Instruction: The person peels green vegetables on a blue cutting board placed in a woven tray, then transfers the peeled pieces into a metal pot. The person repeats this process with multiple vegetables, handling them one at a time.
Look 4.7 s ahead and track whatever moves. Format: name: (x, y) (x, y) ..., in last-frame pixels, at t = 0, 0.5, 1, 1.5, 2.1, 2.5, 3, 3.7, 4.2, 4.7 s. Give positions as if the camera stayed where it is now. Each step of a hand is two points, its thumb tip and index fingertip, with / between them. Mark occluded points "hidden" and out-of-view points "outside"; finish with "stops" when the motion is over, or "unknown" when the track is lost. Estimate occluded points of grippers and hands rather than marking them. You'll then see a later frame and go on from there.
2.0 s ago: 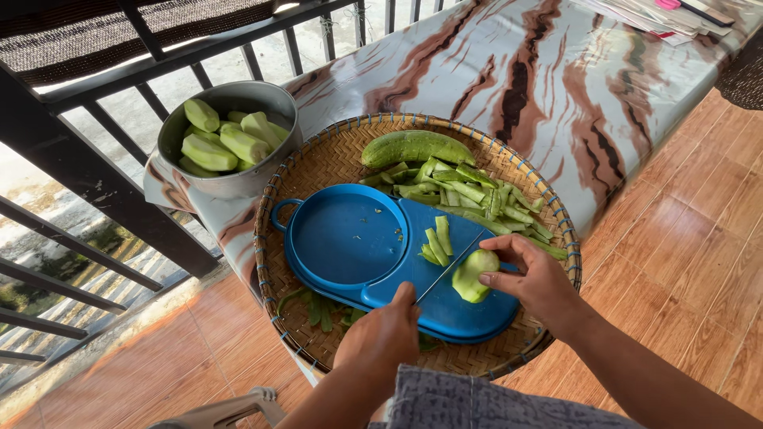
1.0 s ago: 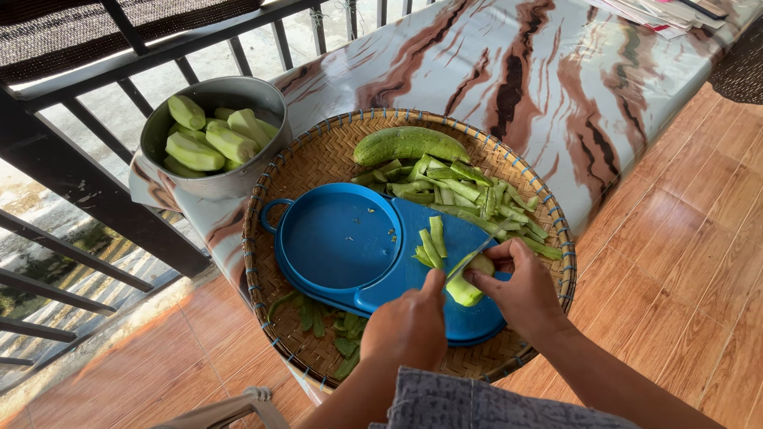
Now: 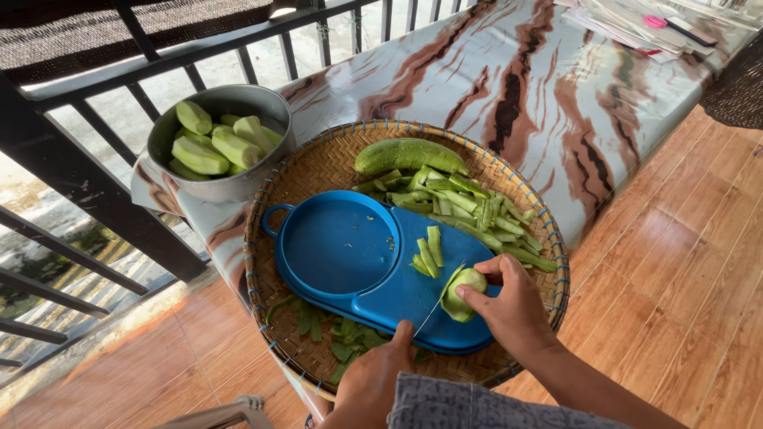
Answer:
kitchen knife: (424, 323) (421, 320) (427, 295) (446, 297) (439, 304) (433, 312) (426, 317) (439, 308) (452, 292) (442, 298)
peeled green gourd piece: (464, 293) (477, 274) (468, 288) (466, 293) (466, 294) (467, 293) (471, 291) (465, 296) stops
left hand: (412, 355)/(404, 349) (403, 374)/(398, 346) (419, 314)/(409, 316) (434, 329)/(423, 321) (431, 333)/(423, 333) (428, 335)/(420, 333) (405, 357)/(411, 318) (434, 332)/(421, 334) (428, 337)/(429, 315) (433, 329)/(426, 317)
right hand: (461, 290)/(480, 273) (474, 264)/(494, 248) (469, 287)/(479, 257) (462, 285)/(480, 269) (463, 289)/(482, 274) (464, 287)/(483, 272) (472, 282)/(488, 264) (460, 294)/(479, 272) stops

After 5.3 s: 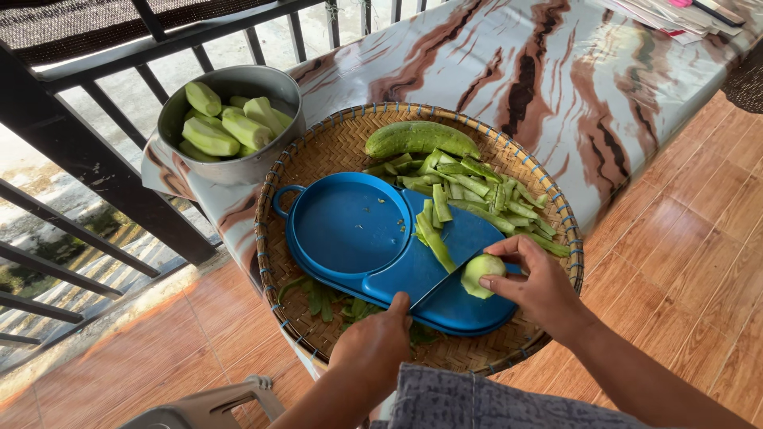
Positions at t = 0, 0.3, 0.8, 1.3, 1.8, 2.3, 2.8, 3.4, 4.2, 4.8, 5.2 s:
kitchen knife: (421, 300) (439, 279) (466, 278) (457, 281) (448, 282) (459, 277) (449, 292) (427, 288) (474, 275) (460, 264) (456, 268)
left hand: (410, 323)/(400, 320) (431, 296)/(421, 302) (450, 311)/(440, 305) (448, 307)/(436, 308) (440, 306)/(431, 304) (454, 298)/(446, 300) (443, 318)/(435, 317) (412, 310)/(405, 308) (447, 313)/(446, 293) (441, 287)/(450, 270) (428, 298)/(435, 276)

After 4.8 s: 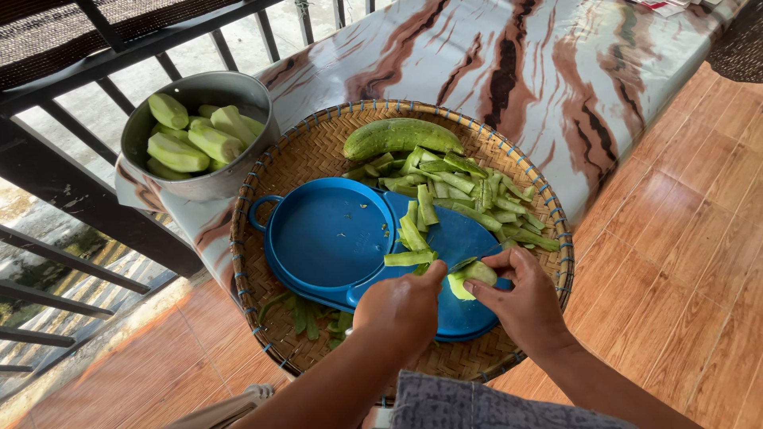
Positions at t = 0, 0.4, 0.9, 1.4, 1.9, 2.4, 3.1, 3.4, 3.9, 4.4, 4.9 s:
kitchen knife: (444, 274) (441, 276) (418, 291) (434, 298) (444, 292) (444, 282) (430, 302) (403, 304) (363, 262) (379, 175) (390, 238)
peeled green gourd piece: (473, 279) (473, 275) (472, 277) (469, 281) (466, 283) (468, 281) (476, 277) (492, 270) (509, 250) (493, 234) (449, 212)
small bunch of green peel strips: (414, 230) (414, 230) (414, 230) (414, 230) (414, 230) (414, 230) (414, 230) (414, 230) (421, 226) (428, 180) (406, 171)
left hand: (425, 300)/(434, 280) (413, 310)/(420, 286) (398, 325)/(399, 310) (429, 315)/(418, 318) (429, 327)/(426, 315) (420, 326)/(426, 293) (423, 327)/(413, 331) (398, 316)/(382, 317) (343, 264)/(350, 259) (368, 175)/(377, 169) (378, 247)/(388, 221)
right hand: (468, 283)/(485, 267) (470, 282)/(487, 265) (467, 281)/(486, 263) (462, 289)/(481, 259) (460, 289)/(482, 268) (459, 287)/(481, 268) (471, 285)/(487, 262) (493, 269)/(505, 250) (519, 246)/(532, 236) (507, 233)/(521, 227) (473, 211)/(473, 205)

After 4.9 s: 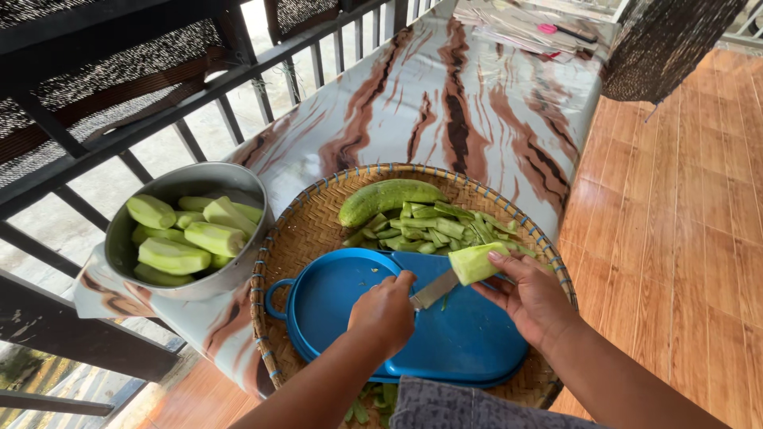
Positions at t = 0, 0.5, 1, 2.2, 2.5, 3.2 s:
kitchen knife: (422, 298) (405, 304) stops
peeled green gourd piece: (478, 262) (373, 241) (200, 219) (159, 218) stops
left hand: (410, 309)/(411, 280) (389, 260)/(363, 226) (223, 219)/(197, 224) (304, 275)/(262, 221) (357, 308)/(320, 243) (426, 353)/(392, 281)
right hand: (495, 255)/(489, 249) (395, 229)/(386, 229) (246, 227)/(238, 214) (328, 260)/(353, 195) (382, 291)/(414, 214) (607, 388)/(577, 319)

